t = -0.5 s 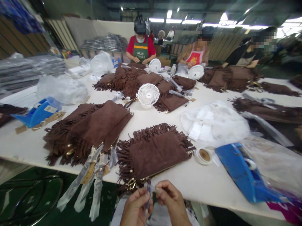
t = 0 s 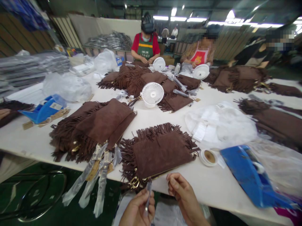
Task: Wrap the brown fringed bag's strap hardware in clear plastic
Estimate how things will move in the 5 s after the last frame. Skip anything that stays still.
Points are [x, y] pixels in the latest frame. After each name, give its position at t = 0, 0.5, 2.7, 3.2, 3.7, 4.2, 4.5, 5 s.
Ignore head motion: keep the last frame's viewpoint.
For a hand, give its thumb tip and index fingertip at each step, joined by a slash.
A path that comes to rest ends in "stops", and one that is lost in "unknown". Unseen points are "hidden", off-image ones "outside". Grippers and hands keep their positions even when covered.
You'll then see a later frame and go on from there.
plastic-wrapped bag strap: [148, 196] [152, 199] hidden hidden [152, 191] [151, 196] [152, 196] [152, 199]
right hand: [172, 179]/[170, 182] [160, 186]/[159, 191] [203, 170]/[202, 173] unknown

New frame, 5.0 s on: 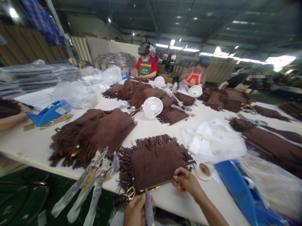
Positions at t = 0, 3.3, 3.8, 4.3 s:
small clear plastic sleeve: hidden hidden [197, 137] [176, 158]
right hand: [174, 176]/[177, 175] [187, 141]/[189, 137] [196, 141]/[196, 143] [185, 153]/[186, 157]

